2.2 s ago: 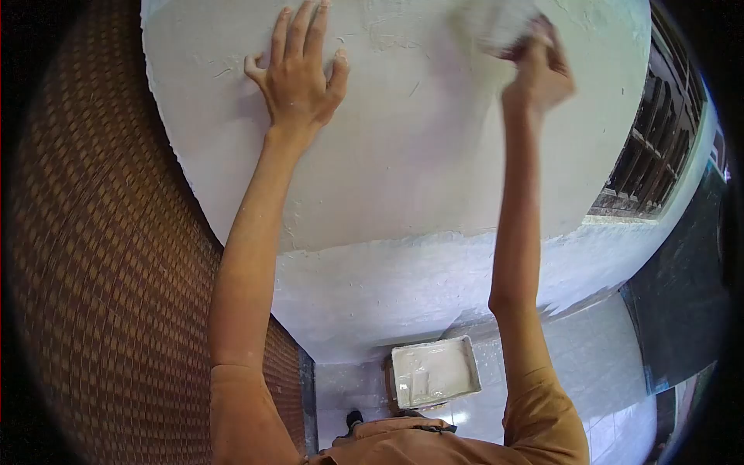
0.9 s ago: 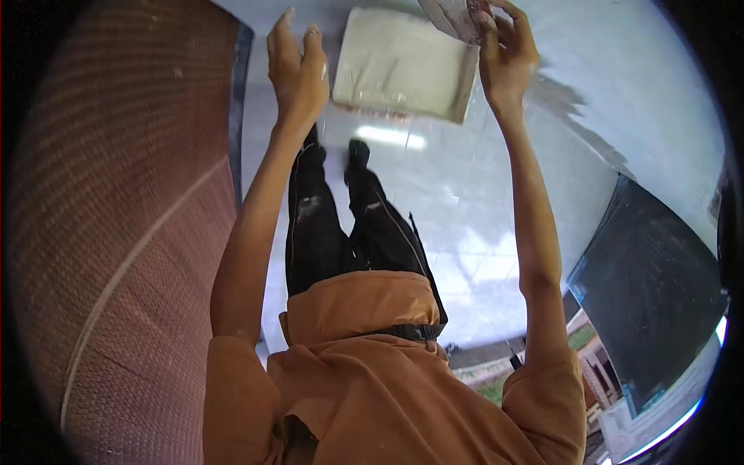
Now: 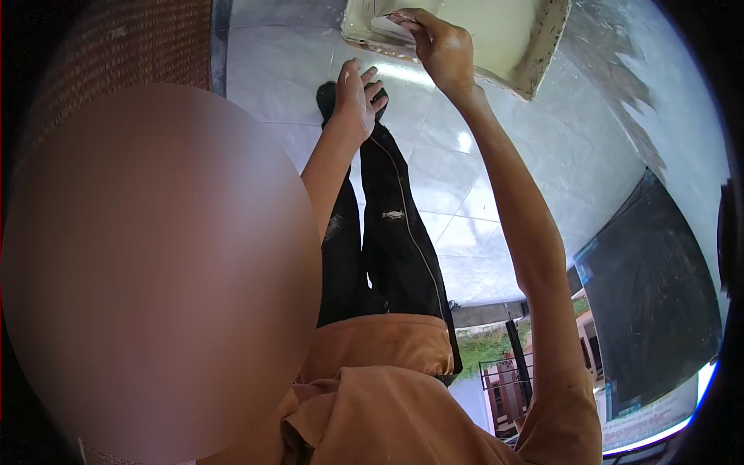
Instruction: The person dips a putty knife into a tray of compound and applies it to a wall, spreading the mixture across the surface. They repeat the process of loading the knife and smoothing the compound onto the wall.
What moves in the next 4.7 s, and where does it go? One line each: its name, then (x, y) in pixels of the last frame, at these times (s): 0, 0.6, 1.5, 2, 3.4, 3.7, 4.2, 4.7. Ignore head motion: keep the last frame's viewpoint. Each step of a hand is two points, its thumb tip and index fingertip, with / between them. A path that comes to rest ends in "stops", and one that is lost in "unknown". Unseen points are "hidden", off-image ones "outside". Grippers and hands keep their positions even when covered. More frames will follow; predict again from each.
red plastic putty knife: (395, 27) (402, 33) (490, 3) hidden hidden hidden hidden hidden
left hand: (357, 57)/(359, 63) (351, 61)/(355, 64) (355, 19)/(357, 24) unknown
right hand: (415, 27)/(406, 11) (417, 30)/(405, 17) (519, 7)/outside unknown

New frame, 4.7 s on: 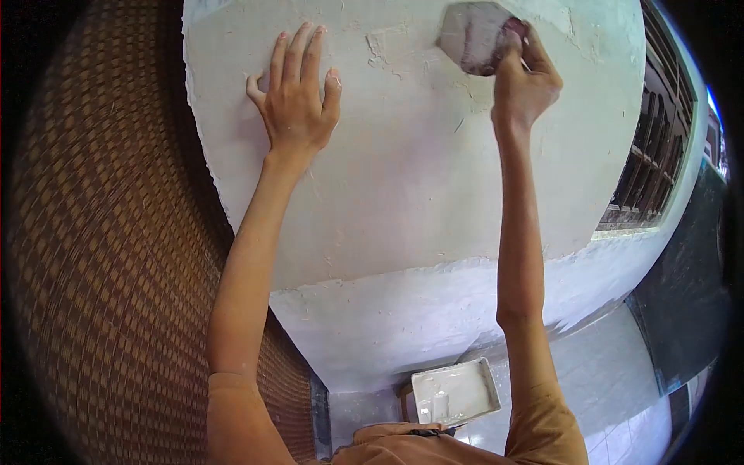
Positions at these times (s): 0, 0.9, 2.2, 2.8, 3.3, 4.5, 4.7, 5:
red plastic putty knife: (480, 38) (408, 48) (494, 73) (408, 39) (407, 63) (464, 59) (414, 49) (455, 55)
left hand: (331, 74)/(322, 32) (330, 80)/(324, 35) (333, 82)/(325, 36) (329, 80)/(322, 36) (332, 80)/(323, 35) (327, 77)/(322, 30) (328, 76)/(322, 29) (333, 75)/(305, 34)
right hand: (509, 35)/(517, 20) (443, 32)/(451, 18) (517, 70)/(519, 58) (450, 26)/(452, 16) (451, 51)/(458, 39) (497, 59)/(499, 44) (454, 41)/(458, 31) (490, 56)/(495, 42)

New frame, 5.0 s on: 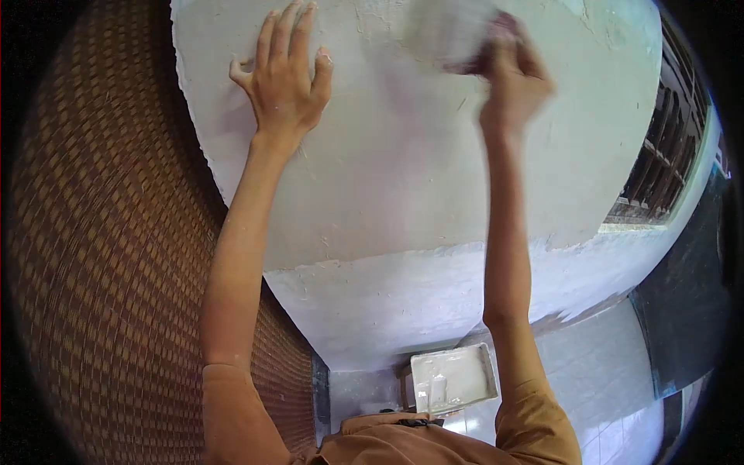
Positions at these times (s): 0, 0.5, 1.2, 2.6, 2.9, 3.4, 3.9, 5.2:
red plastic putty knife: (460, 33) (419, 48) (540, 71) (432, 21) (498, 37) (451, 37) (404, 34) (477, 51)
right hand: (497, 36)/(504, 22) (458, 41)/(469, 26) (559, 74)/(562, 62) (477, 14)/(483, 1) (531, 38)/(531, 26) (487, 33)/(496, 23) (447, 24)/(457, 10) (513, 59)/(521, 43)

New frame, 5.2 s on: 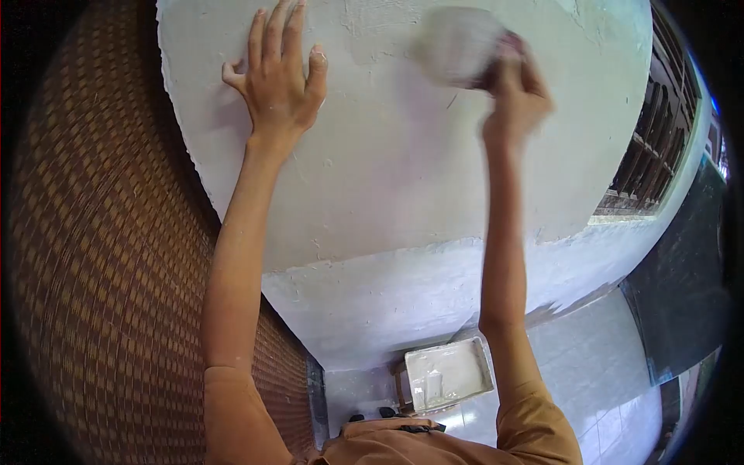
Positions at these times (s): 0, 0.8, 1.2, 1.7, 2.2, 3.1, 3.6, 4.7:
red plastic putty knife: (467, 48) (501, 90) (480, 271) (448, 383) (432, 398) (434, 402) (439, 401) (510, 284)
left hand: (319, 49)/(292, 7) (326, 97)/(297, 52) (389, 289)/(364, 263) (402, 404)/(398, 407) (413, 416)/(418, 418) (413, 418)/(419, 417) (412, 419)/(418, 418) (446, 309)/(429, 283)
right hand: (504, 55)/(512, 40) (528, 97)/(534, 85) (501, 265)/(501, 253) (452, 379)/(449, 375) (436, 394)/(431, 393) (439, 399)/(433, 397) (444, 396)/(437, 394) (527, 295)/(520, 274)

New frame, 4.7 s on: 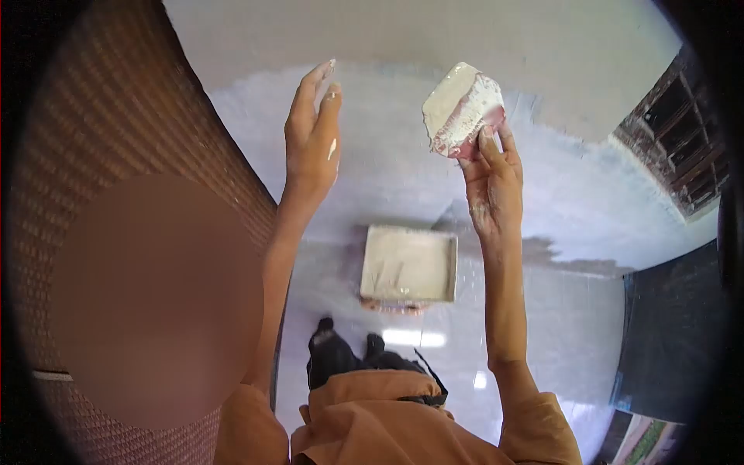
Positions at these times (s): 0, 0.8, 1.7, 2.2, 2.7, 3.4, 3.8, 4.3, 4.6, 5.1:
red plastic putty knife: (464, 112) outside outside hidden hidden outside hidden hidden hidden hidden
right hand: (483, 129)/(485, 111) outside outside unknown

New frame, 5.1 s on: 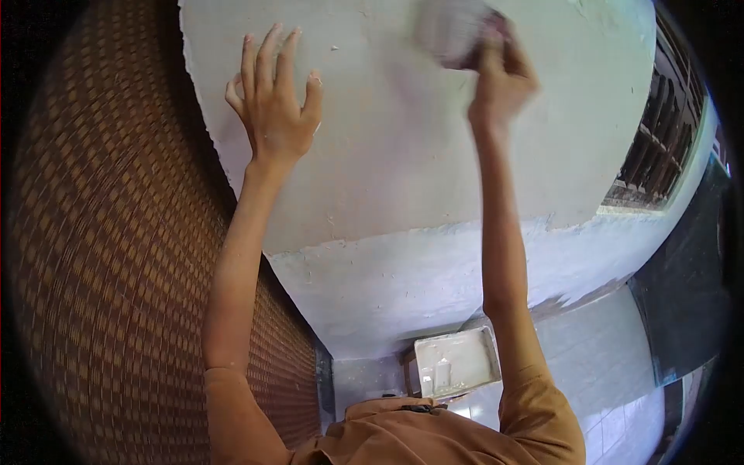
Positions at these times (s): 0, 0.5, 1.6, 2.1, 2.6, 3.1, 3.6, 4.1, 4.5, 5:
red plastic putty knife: (458, 31) (426, 49) (521, 53) (555, 70) (545, 84) (528, 80) (465, 259) (459, 377) (441, 387) (435, 393)
right hand: (485, 34)/(494, 21) (462, 55)/(469, 37) (540, 63)/(547, 54) (568, 82)/(574, 72) (564, 97)/(573, 85) (549, 89)/(554, 80) (486, 258)/(490, 245) (467, 372)/(465, 367) (446, 384)/(443, 382) (443, 392)/(436, 389)

